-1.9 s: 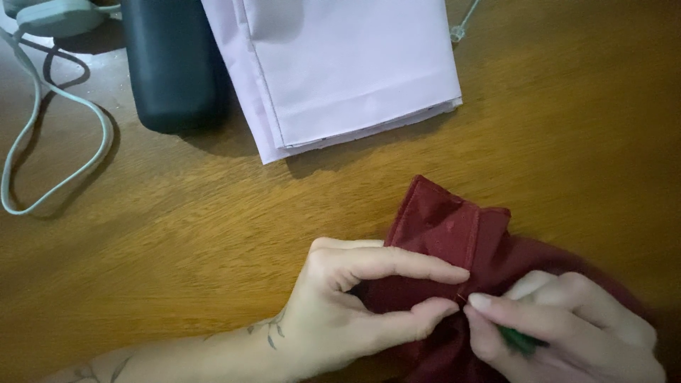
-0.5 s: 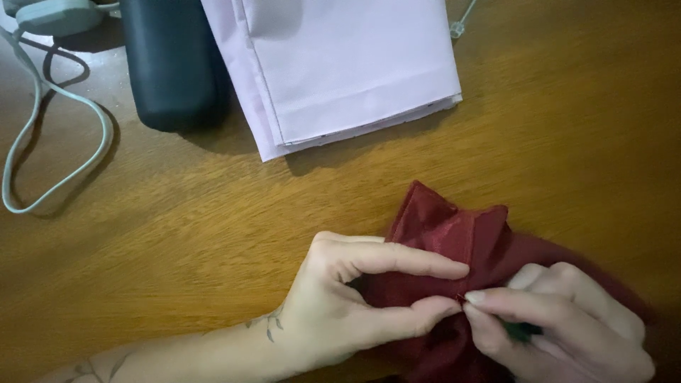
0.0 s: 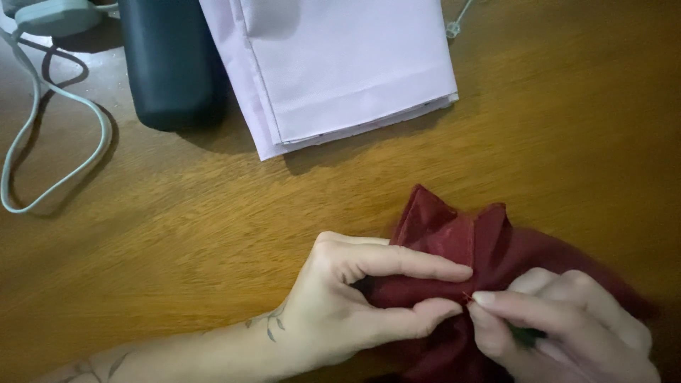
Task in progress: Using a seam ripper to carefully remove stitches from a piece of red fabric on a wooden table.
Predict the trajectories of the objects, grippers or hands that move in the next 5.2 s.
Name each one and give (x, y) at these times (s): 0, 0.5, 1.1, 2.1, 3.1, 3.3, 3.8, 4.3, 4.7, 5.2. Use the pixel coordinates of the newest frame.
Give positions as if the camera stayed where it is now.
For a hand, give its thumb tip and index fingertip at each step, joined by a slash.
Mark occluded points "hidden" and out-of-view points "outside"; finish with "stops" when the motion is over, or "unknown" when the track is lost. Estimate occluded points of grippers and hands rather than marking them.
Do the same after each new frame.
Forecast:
green-handled seam ripper: (515, 333) (519, 337) (512, 324) (504, 321) (505, 329) (503, 328) (500, 326) (498, 325) (511, 329) (518, 332)
left hand: (453, 311)/(463, 270) (450, 308)/(459, 271) (444, 291)/(455, 249) (445, 297)/(458, 256) (448, 301)/(460, 261) (448, 300)/(461, 263) (447, 303)/(460, 264) (446, 300)/(462, 268) (451, 309)/(466, 269) (450, 302)/(465, 274)
right hand: (470, 305)/(481, 289) (467, 330)/(477, 328) (466, 292)/(479, 284) (458, 293)/(472, 281) (463, 301)/(473, 288) (461, 303)/(469, 287) (458, 301)/(466, 286) (457, 294)/(468, 283) (461, 300)/(474, 294) (467, 311)/(475, 312)

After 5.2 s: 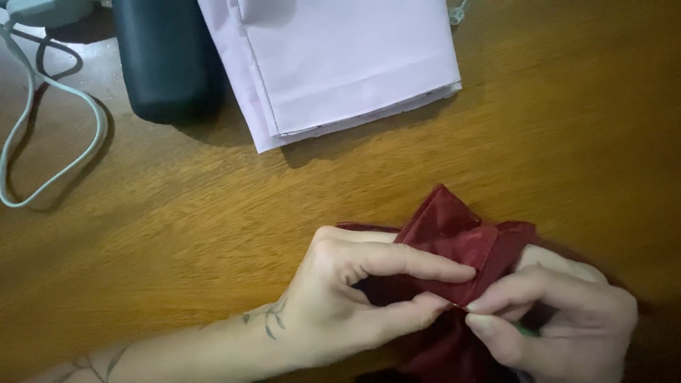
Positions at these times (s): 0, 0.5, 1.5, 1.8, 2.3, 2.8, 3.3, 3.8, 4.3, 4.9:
dark red fabric: (485, 273) (485, 262) (470, 264) (481, 277) (504, 271) (507, 257) (496, 260) (427, 231) (425, 211) (432, 223)
green-handled seam ripper: (519, 330) (495, 356) hidden hidden hidden (664, 3) outside (500, 239) (496, 194) (496, 249)
left hand: (450, 300)/(466, 271) (450, 300)/(466, 267) (435, 274)/(450, 241) (441, 280)/(449, 228) (435, 263)/(444, 242) (437, 257)/(451, 235) (434, 257)/(445, 224) (423, 222)/(424, 173) (419, 230)/(421, 180) (424, 228)/(427, 183)
right hand: (467, 308)/(476, 309) (436, 354)/(449, 347) (468, 289)/(460, 304) (537, 276)/(543, 287) outside outside outside (453, 240)/(457, 233) (476, 207)/(464, 220) (460, 248)/(458, 245)

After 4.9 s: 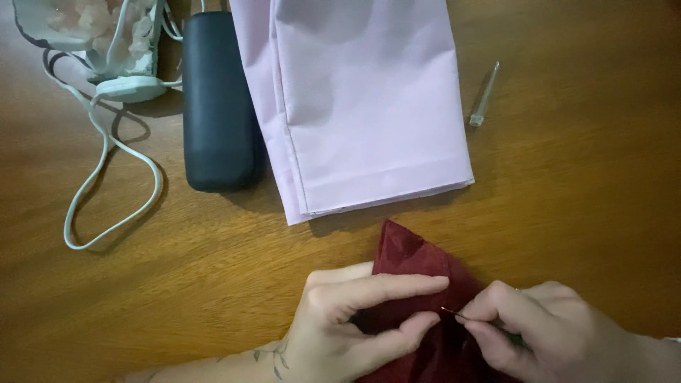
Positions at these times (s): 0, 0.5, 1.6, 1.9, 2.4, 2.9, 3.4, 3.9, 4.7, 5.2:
left hand: (438, 320)/(442, 280) (438, 323)/(446, 286) (436, 325)/(445, 284) (440, 326)/(446, 286) (439, 327)/(449, 288) (440, 326)/(447, 286) (439, 328)/(443, 284) (441, 323)/(447, 290) (438, 321)/(448, 290) (441, 325)/(450, 295)
right hand: (472, 329)/(470, 324) (471, 327)/(476, 325) (470, 332)/(472, 326) (471, 331)/(474, 328) (470, 331)/(476, 328) (485, 335)/(473, 317) (469, 332)/(472, 328) (472, 323)/(475, 330) (466, 326)/(475, 334) (469, 332)/(473, 331)

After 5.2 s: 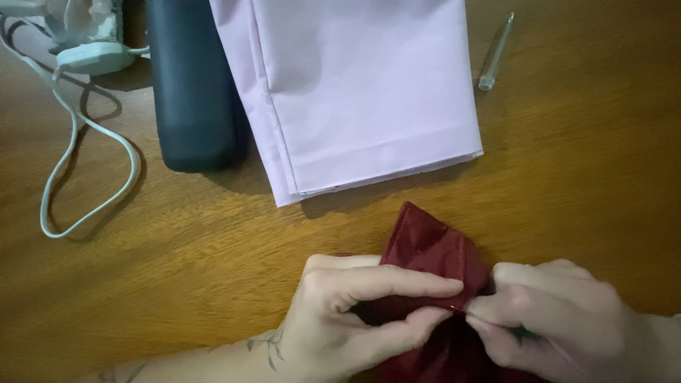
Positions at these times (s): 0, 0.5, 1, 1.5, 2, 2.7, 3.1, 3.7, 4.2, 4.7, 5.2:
dark red fabric: (455, 317) (453, 319) (449, 318) (457, 307) (454, 308) (456, 306) (454, 305) (453, 305) (459, 314) (474, 322) (490, 329)
green-handled seam ripper: (518, 333) (520, 345) (510, 359) (528, 332) (520, 333) (516, 324) (521, 335) (517, 352) (513, 369) hidden hidden
left hand: (444, 315)/(455, 284) (445, 319)/(458, 298) (446, 309)/(455, 276) (446, 322)/(458, 279) (450, 326)/(455, 274) (454, 326)/(461, 273) (451, 324)/(459, 271) (450, 321)/(457, 265) (453, 319)/(461, 266) (456, 327)/(464, 272) (459, 334)/(466, 295)
right hand: (475, 319)/(479, 318) (469, 335)/(491, 346) (467, 350)/(472, 351) (485, 316)/(497, 327) (478, 318)/(491, 325) (475, 315)/(488, 319) (477, 318)/(494, 321) (489, 312)/(464, 290) (494, 369)/(464, 294) (514, 293)/(529, 289) (547, 192)/(547, 177)

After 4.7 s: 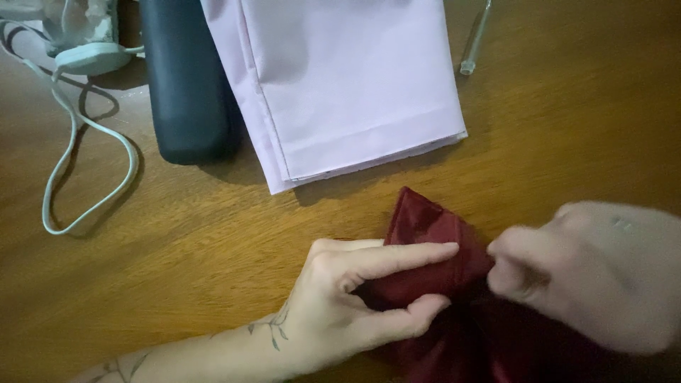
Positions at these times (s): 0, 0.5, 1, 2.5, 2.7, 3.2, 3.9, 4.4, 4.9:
dark red fabric: (460, 295) (474, 298) (470, 328) (448, 319) (448, 319) (446, 323) stops
green-handled seam ripper: hidden hidden hidden (503, 356) (503, 357) (509, 355) (525, 371) (510, 372) (506, 369)
left hand: (444, 301)/(449, 247) (445, 305)/(451, 267) (441, 310)/(438, 280) (441, 332)/(446, 292) (443, 334)/(448, 294) (447, 343)/(451, 300) (449, 350)/(451, 306) (447, 346)/(453, 305) (446, 345)/(452, 303)
right hand: (504, 276)/(519, 271) (528, 172)/(527, 158) (666, 288)/(585, 234) (460, 318)/(464, 329) (459, 319)/(464, 327) (460, 327)/(465, 327) (478, 338)/(482, 339) (463, 330)/(471, 336) (461, 327)/(467, 336)

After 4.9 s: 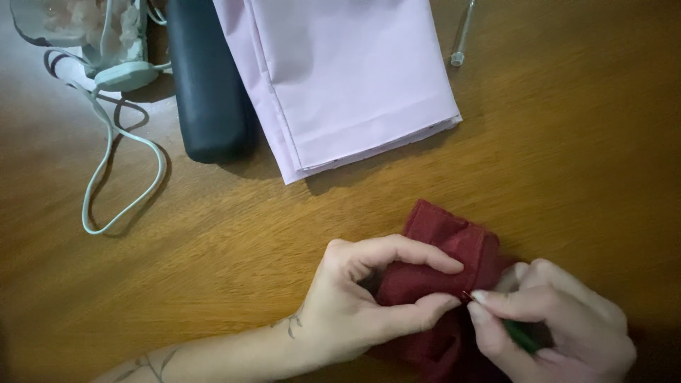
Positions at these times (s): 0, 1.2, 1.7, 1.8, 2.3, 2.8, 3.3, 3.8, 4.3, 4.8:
dark red fabric: (449, 286) (452, 283) (451, 285) (452, 286) (451, 288) (452, 293) (453, 301) (456, 311) (456, 296) (460, 281)
green-handled seam ripper: (512, 330) (523, 331) (512, 327) (513, 327) (511, 326) (514, 325) (508, 333) (507, 345) (515, 345) (517, 320)
left hand: (452, 304)/(455, 268) (451, 298)/(455, 265) (451, 300)/(455, 269) (451, 301)/(456, 269) (453, 301)/(458, 275) (453, 306)/(458, 279) (449, 300)/(458, 284) (448, 302)/(463, 299) (448, 290)/(453, 265) (457, 294)/(457, 273)
right hand: (468, 295)/(474, 302) (476, 299)/(495, 318) (468, 297)/(479, 304) (469, 296)/(479, 303) (469, 296)/(481, 305) (467, 304)/(481, 306) (462, 317)/(487, 331) (452, 326)/(495, 347) (465, 322)/(506, 348) (471, 296)/(488, 306)

